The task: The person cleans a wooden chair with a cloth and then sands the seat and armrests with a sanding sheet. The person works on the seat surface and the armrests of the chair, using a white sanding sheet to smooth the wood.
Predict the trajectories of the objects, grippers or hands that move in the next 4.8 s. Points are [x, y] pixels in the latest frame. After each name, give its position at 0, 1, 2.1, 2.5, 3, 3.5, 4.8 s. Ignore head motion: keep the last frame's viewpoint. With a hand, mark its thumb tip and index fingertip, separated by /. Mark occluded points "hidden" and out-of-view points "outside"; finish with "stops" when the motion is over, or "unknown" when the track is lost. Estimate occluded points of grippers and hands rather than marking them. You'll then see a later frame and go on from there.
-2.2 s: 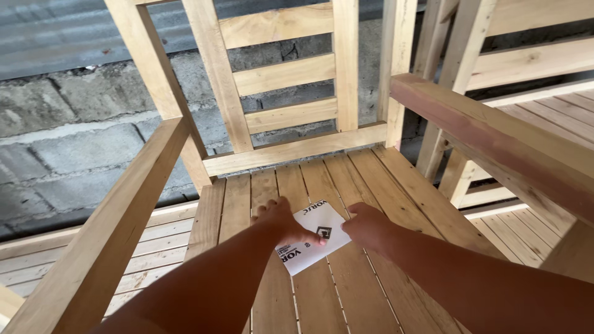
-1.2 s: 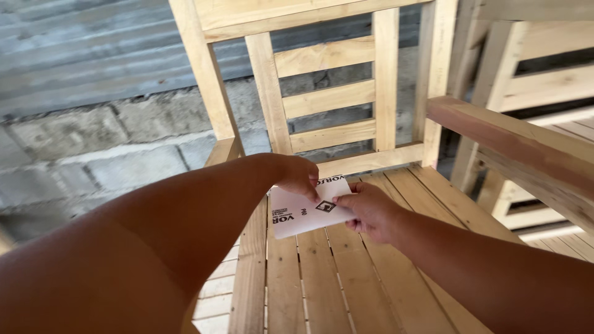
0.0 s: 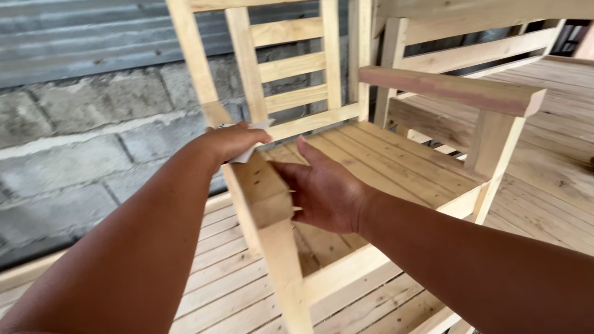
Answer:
sanding sheet with white back and red grit: [246, 141] [228, 114] [242, 137] [242, 113] [253, 139] [230, 114] [227, 114]
left hand: [268, 140]/[243, 123] [242, 114]/[228, 103] [247, 130]/[259, 127] [241, 107]/[244, 101] [256, 133]/[260, 120] [231, 110]/[230, 108] [228, 111]/[217, 108]
right hand: [298, 137]/[261, 169] [237, 129]/[251, 137] [270, 90]/[281, 126] [263, 91]/[266, 135] [271, 91]/[257, 140] [220, 142]/[260, 143] [228, 144]/[251, 145]

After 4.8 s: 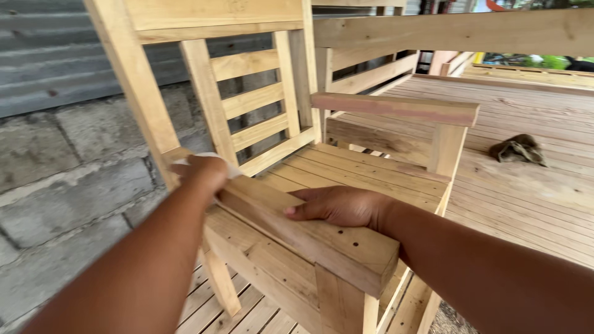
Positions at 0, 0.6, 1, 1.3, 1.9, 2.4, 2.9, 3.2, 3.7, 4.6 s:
sanding sheet with white back and red grit: [206, 165] [227, 171] [192, 164] [236, 185] [185, 160] [197, 165] [255, 205] [228, 188] [190, 177] [297, 217]
left hand: [210, 163]/[187, 159] [235, 172]/[201, 165] [193, 161]/[169, 154] [233, 184]/[197, 187] [186, 157]/[195, 161] [195, 163]/[184, 170] [256, 205]/[221, 214] [227, 185]/[185, 184] [206, 167]/[191, 156] [317, 206]/[305, 194]
right hand: [284, 213]/[282, 203] [283, 206]/[280, 189] [283, 192]/[276, 190] [280, 193]/[276, 194] [285, 198]/[279, 189] [279, 192]/[279, 186] [272, 190]/[273, 195] [276, 187]/[275, 204] [285, 180]/[282, 194] [360, 188]/[332, 210]

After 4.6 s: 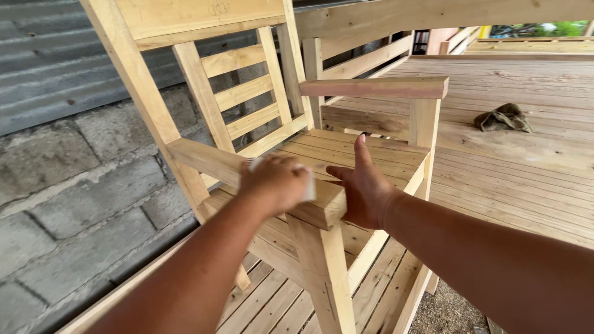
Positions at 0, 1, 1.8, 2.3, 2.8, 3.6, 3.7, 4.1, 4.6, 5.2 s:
sanding sheet with white back and red grit: [288, 178] [320, 185] [331, 183] [336, 193] [314, 189] [275, 180] [290, 184] [293, 182] [222, 163] [194, 146]
left hand: [302, 166]/[294, 160] [340, 170]/[321, 152] [357, 185]/[347, 167] [362, 182]/[341, 160] [321, 179]/[302, 161] [291, 169]/[268, 155] [306, 174]/[282, 159] [310, 170]/[284, 155] [228, 166]/[226, 158] [229, 150]/[189, 143]
right hand: [334, 145]/[319, 174] [381, 137]/[341, 183] [382, 131]/[325, 174] [388, 129]/[323, 171] [357, 183]/[323, 182] [373, 119]/[313, 176] [369, 119]/[307, 177] [360, 117]/[300, 173] [314, 111]/[274, 163] [273, 108]/[242, 158]

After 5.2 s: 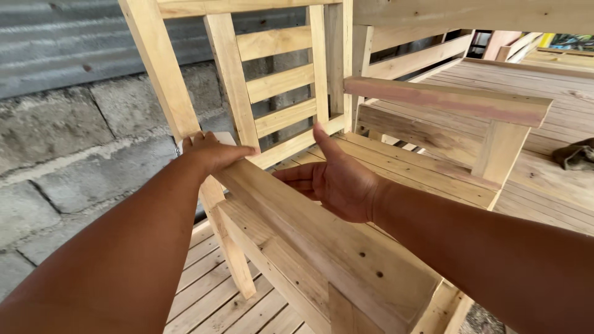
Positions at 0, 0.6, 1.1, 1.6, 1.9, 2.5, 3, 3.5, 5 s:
sanding sheet with white back and red grit: [213, 142] [233, 157] [296, 194] [347, 224] [304, 209] [316, 234] [353, 288] [286, 224] [281, 234]
left hand: [252, 153]/[209, 136] [263, 171]/[228, 148] [344, 210]/[277, 177] [411, 225]/[289, 218] [346, 202]/[303, 199] [335, 208]/[319, 204] [362, 236]/[350, 223] [296, 187]/[297, 189] [250, 221]/[284, 191]
right hand: [317, 122]/[268, 177] [336, 126]/[289, 185] [341, 146]/[302, 211] [347, 157]/[303, 209] [352, 158]/[307, 200] [356, 158]/[309, 199] [359, 163]/[303, 209] [308, 181]/[288, 199] [319, 159]/[294, 190]

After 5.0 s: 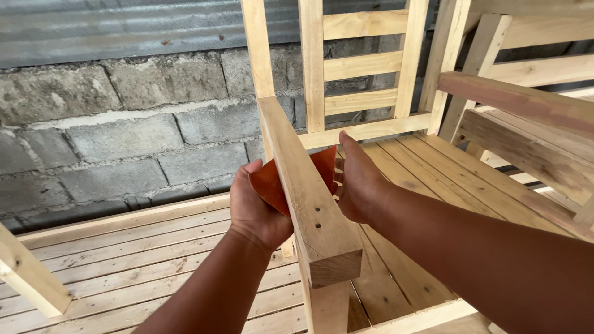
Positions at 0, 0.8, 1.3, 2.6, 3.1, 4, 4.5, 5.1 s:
sanding sheet with white back and red grit: [283, 183] [282, 181] [273, 141] [293, 147] [280, 124] [310, 197] [352, 236] [345, 251]
left hand: [260, 162]/[299, 151] [262, 160]/[300, 147] [253, 123]/[280, 119] [293, 121]/[295, 115] [291, 140]/[286, 113] [340, 218]/[330, 179] [398, 290]/[373, 202] [377, 296]/[388, 238]
right hand: [341, 134]/[318, 159] [330, 125]/[298, 158] [325, 108]/[326, 124] [333, 135]/[308, 156] [345, 151]/[314, 168] [370, 195]/[329, 221] [385, 200]/[336, 226] [382, 191]/[327, 216]

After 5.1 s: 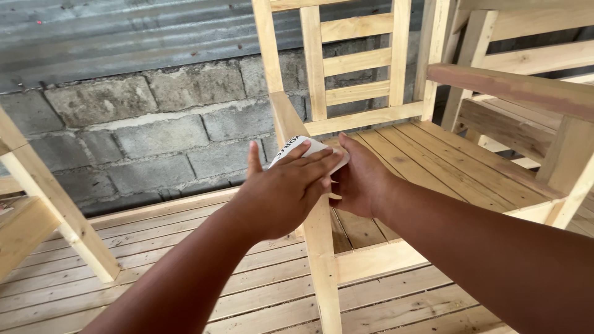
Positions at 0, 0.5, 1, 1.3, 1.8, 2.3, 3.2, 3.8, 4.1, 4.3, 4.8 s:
sanding sheet with white back and red grit: [308, 158] [302, 165] [298, 165] [296, 165] [271, 182] [294, 174] [297, 171] [275, 190] [231, 235] [243, 264] [317, 235]
left hand: [325, 180]/[340, 154] [304, 197]/[329, 172] [306, 196]/[328, 170] [305, 202]/[326, 174] [279, 215]/[293, 184] [296, 227]/[321, 195] [295, 224]/[325, 195] [280, 239]/[299, 210] [233, 205]/[240, 210] [249, 215]/[259, 232] [285, 210]/[299, 218]
right hand: [343, 132]/[308, 157] [365, 124]/[321, 161] [363, 124]/[323, 160] [359, 124]/[320, 160] [364, 124]/[323, 169] [364, 126]/[320, 170] [362, 129]/[320, 172] [359, 132]/[315, 169] [349, 189]/[336, 195] [335, 222]/[339, 230] [336, 203]/[329, 210]

